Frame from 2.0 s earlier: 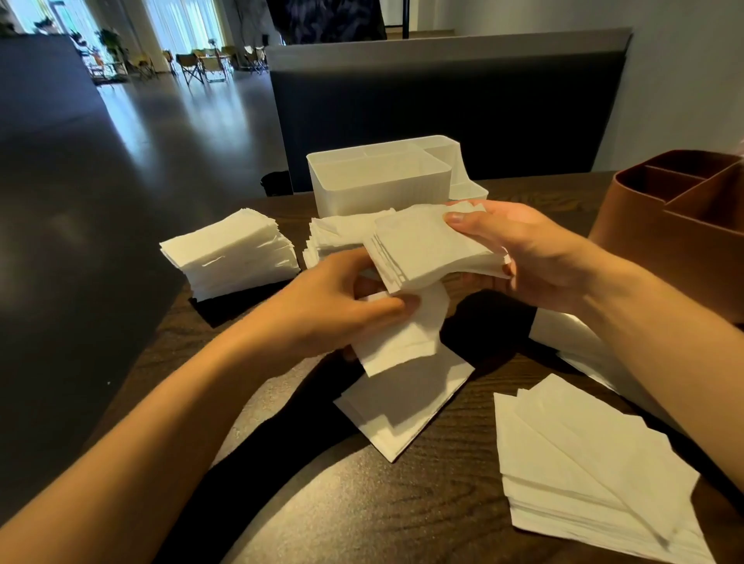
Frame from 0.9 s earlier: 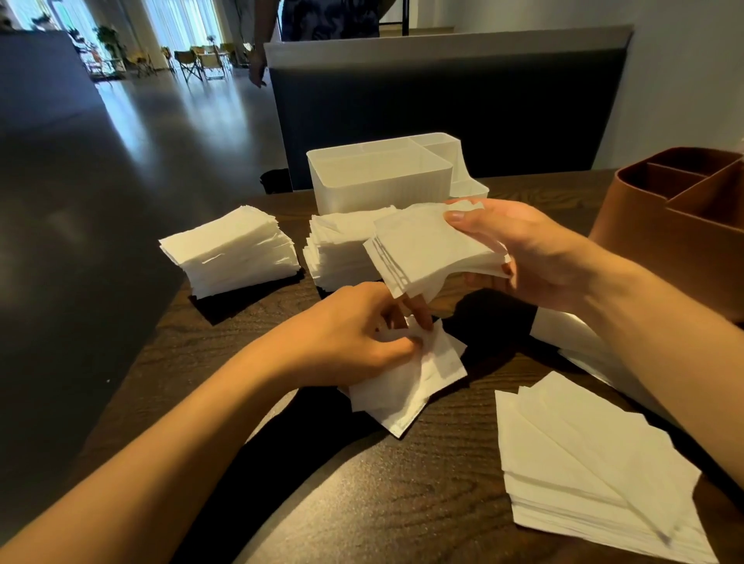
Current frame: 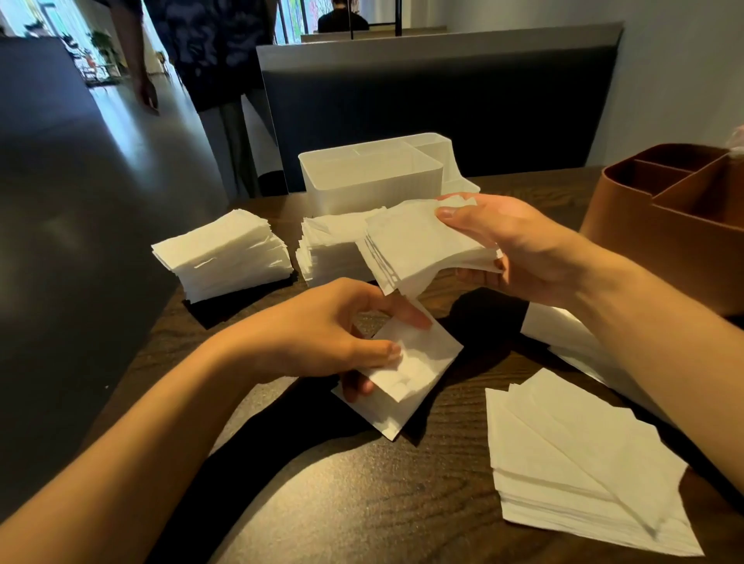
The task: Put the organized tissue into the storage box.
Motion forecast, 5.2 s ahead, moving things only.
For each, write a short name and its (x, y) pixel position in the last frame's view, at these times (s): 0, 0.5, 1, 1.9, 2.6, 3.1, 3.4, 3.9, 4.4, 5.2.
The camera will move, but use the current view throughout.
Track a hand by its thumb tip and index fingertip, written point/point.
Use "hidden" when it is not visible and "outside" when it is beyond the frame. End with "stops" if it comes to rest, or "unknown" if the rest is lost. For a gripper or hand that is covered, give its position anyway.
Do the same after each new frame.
stack of white folded tissues: (423, 243) (427, 239) (419, 342) (394, 302) (396, 294) (397, 294) (403, 297) (408, 302) (420, 319) (427, 320)
small bunch of white tissues: hidden hidden (530, 248) (530, 248) (530, 248) (530, 248) (495, 250) (483, 244) (469, 255) (436, 263)
left hand: (405, 348)/(432, 325) (407, 346)/(406, 314) (373, 271)/(357, 335) (400, 314)/(393, 270) (406, 304)/(389, 258) (398, 297)/(384, 270) (407, 300)/(392, 275) (409, 308)/(400, 280) (415, 324)/(415, 294) (421, 322)/(418, 290)
right hand: (436, 211)/(424, 208) (442, 207)/(412, 209) (400, 324)/(398, 287) (409, 292)/(400, 234) (402, 236)/(397, 248) (458, 213)/(457, 212) (455, 266)/(500, 232) (487, 257)/(478, 223) (444, 253)/(427, 239) (418, 280)/(398, 252)

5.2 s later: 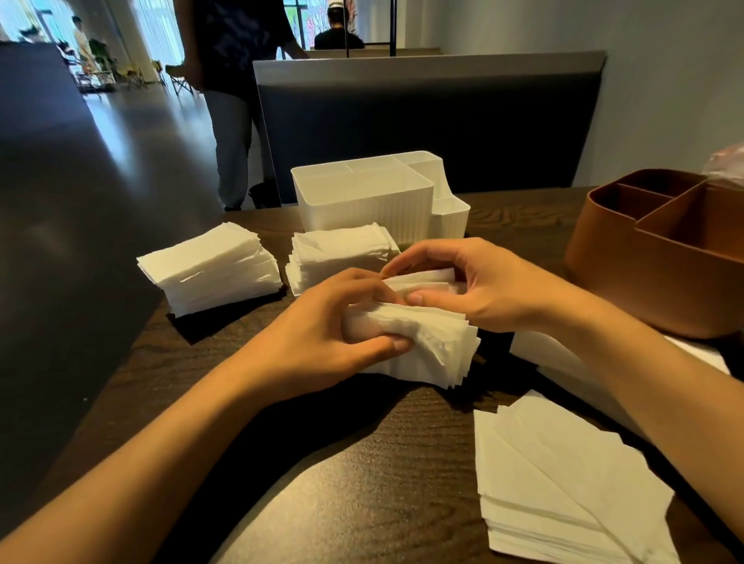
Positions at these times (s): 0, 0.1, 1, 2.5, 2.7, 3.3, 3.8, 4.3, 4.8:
stack of white folded tissues: (416, 340) (414, 337) (400, 322) (401, 323) (401, 321) (399, 314) (399, 318) stops
small bunch of white tissues: (424, 285) (423, 285) (397, 273) hidden hidden hidden hidden hidden hidden
left hand: (410, 342)/(408, 309) (406, 338)/(403, 308) (396, 327)/(391, 303) (398, 346)/(389, 236) (397, 337)/(400, 241) (389, 323)/(381, 264) (394, 318)/(390, 259) (396, 330)/(395, 259) (396, 328)/(387, 253)
right hand: (408, 299)/(388, 270) (411, 310)/(398, 277) (444, 277)/(424, 280) (418, 277)/(402, 273) (421, 264)/(397, 275) (427, 248)/(405, 264) (426, 252)/(401, 261) (401, 266)/(411, 288) (406, 256)/(379, 265)

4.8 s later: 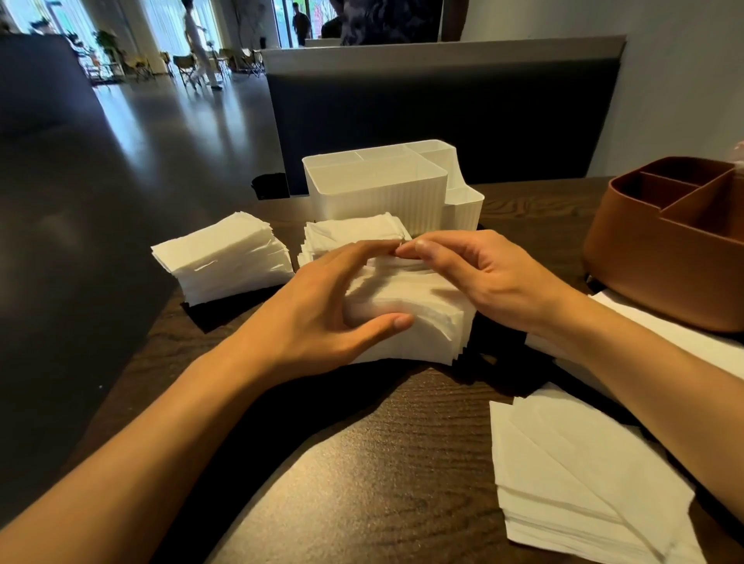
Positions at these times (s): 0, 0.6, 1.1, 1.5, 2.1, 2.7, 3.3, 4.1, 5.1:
stack of white folded tissues: (413, 312) (400, 316) (391, 310) (393, 310) (399, 298) (401, 297) (421, 284) (398, 315) (407, 298)
left hand: (411, 318)/(402, 243) (398, 290)/(393, 237) (357, 258)/(358, 268) (393, 268)/(389, 253) (408, 327)/(401, 254) (415, 316)/(389, 259) (414, 325)/(412, 292) (392, 311)/(385, 248) (398, 319)/(387, 231)
right hand: (421, 246)/(394, 254) (399, 281)/(388, 236) (393, 315)/(382, 245) (396, 318)/(385, 240) (407, 323)/(396, 255) (406, 318)/(402, 257) (420, 260)/(416, 228) (422, 323)/(417, 294) (424, 297)/(410, 251)

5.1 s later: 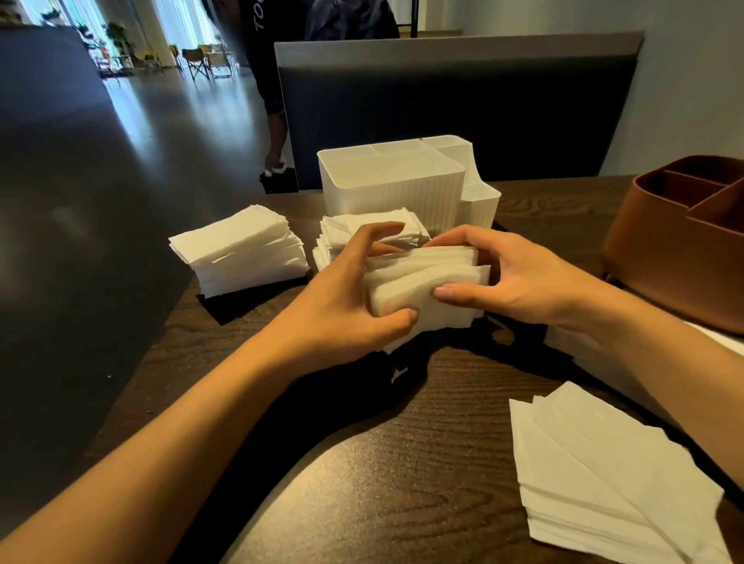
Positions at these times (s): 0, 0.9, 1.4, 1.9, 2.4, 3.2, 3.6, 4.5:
left hand: (416, 314)/(406, 225) (432, 314)/(426, 222) (428, 309)/(425, 250) (425, 305)/(415, 248) (425, 303)/(417, 245) (422, 304)/(415, 245) (417, 297)/(411, 250) (430, 266)/(414, 266)
right hand: (443, 293)/(428, 247) (437, 254)/(416, 255) (462, 253)/(460, 243) (476, 293)/(463, 283) (476, 250)/(477, 266) (473, 224)/(464, 243) (506, 186)/(500, 186) (450, 255)/(440, 256)

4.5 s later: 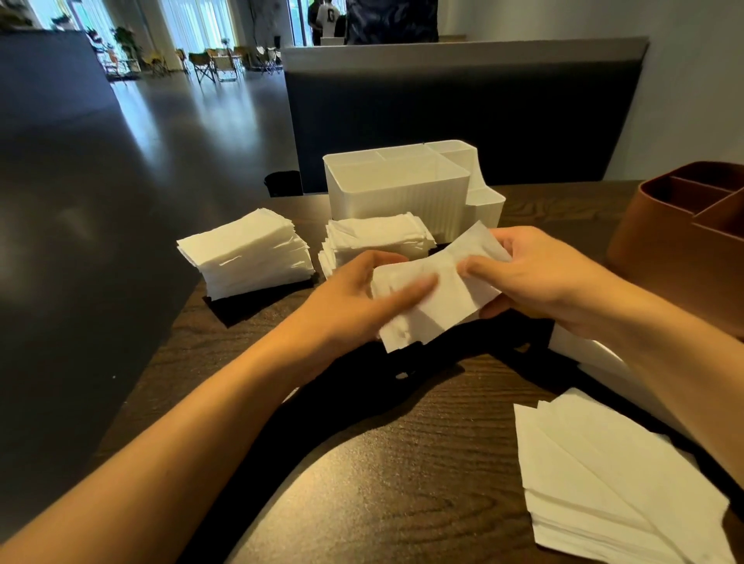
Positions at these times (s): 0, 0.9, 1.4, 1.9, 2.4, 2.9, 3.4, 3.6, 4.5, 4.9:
stack of white folded tissues: (425, 298) (445, 317) (452, 314) (433, 315) (439, 306) (440, 303) (439, 308) (443, 303) (427, 292) (428, 293)
left hand: (436, 270)/(419, 270) (434, 323)/(411, 218) (439, 314)/(421, 243) (440, 296)/(420, 244) (413, 277)/(423, 254) (432, 320)/(425, 255) (440, 316)/(423, 245) (427, 303)/(426, 251) (433, 313)/(411, 245) (436, 315)/(412, 242)
right hand: (455, 259)/(446, 260) (411, 280)/(410, 268) (436, 234)/(439, 230) (456, 218)/(447, 216) (423, 295)/(431, 230) (439, 315)/(429, 228) (443, 252)/(428, 259) (457, 229)/(457, 227) (456, 308)/(474, 272) (454, 318)/(447, 270)

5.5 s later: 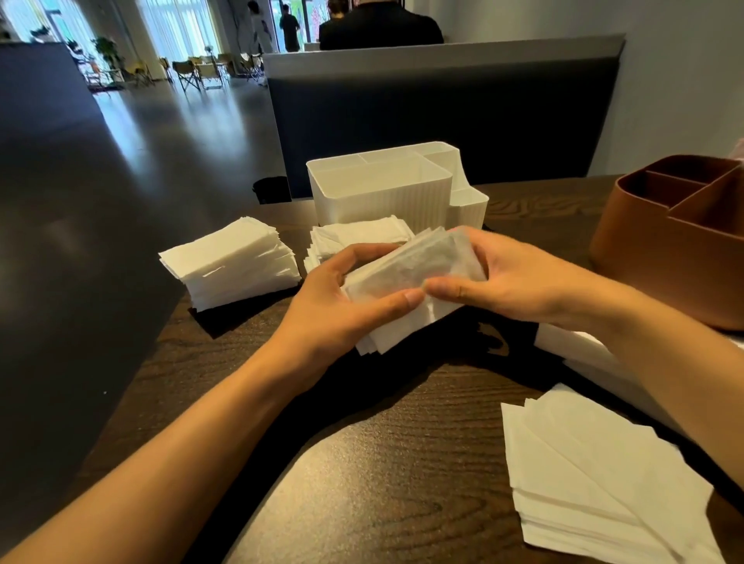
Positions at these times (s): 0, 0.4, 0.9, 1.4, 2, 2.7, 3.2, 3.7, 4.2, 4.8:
stack of white folded tissues: (412, 287) (416, 310) (408, 338) (413, 347) (413, 353) (407, 348) (406, 347) (407, 354) (405, 343) (397, 333)
single white tissue sheet: hidden hidden hidden hidden hidden (447, 226) (451, 219) (483, 193) (485, 231) (430, 275)
left hand: (415, 299)/(400, 254) (427, 319)/(430, 288) (437, 317)/(460, 319) (436, 310)/(471, 314) (436, 313)/(467, 320) (431, 314)/(467, 327) (431, 320)/(461, 329) (437, 343)/(461, 336) (427, 316)/(461, 327) (411, 293)/(426, 292)
right hand: (431, 288)/(416, 251) (413, 278)/(403, 229) (419, 246)/(409, 248) (448, 207)/(441, 202) (444, 210)/(435, 209) (429, 222)/(438, 211) (433, 219)/(443, 231) (499, 160)/(489, 175) (482, 173)/(447, 183) (442, 241)/(417, 243)

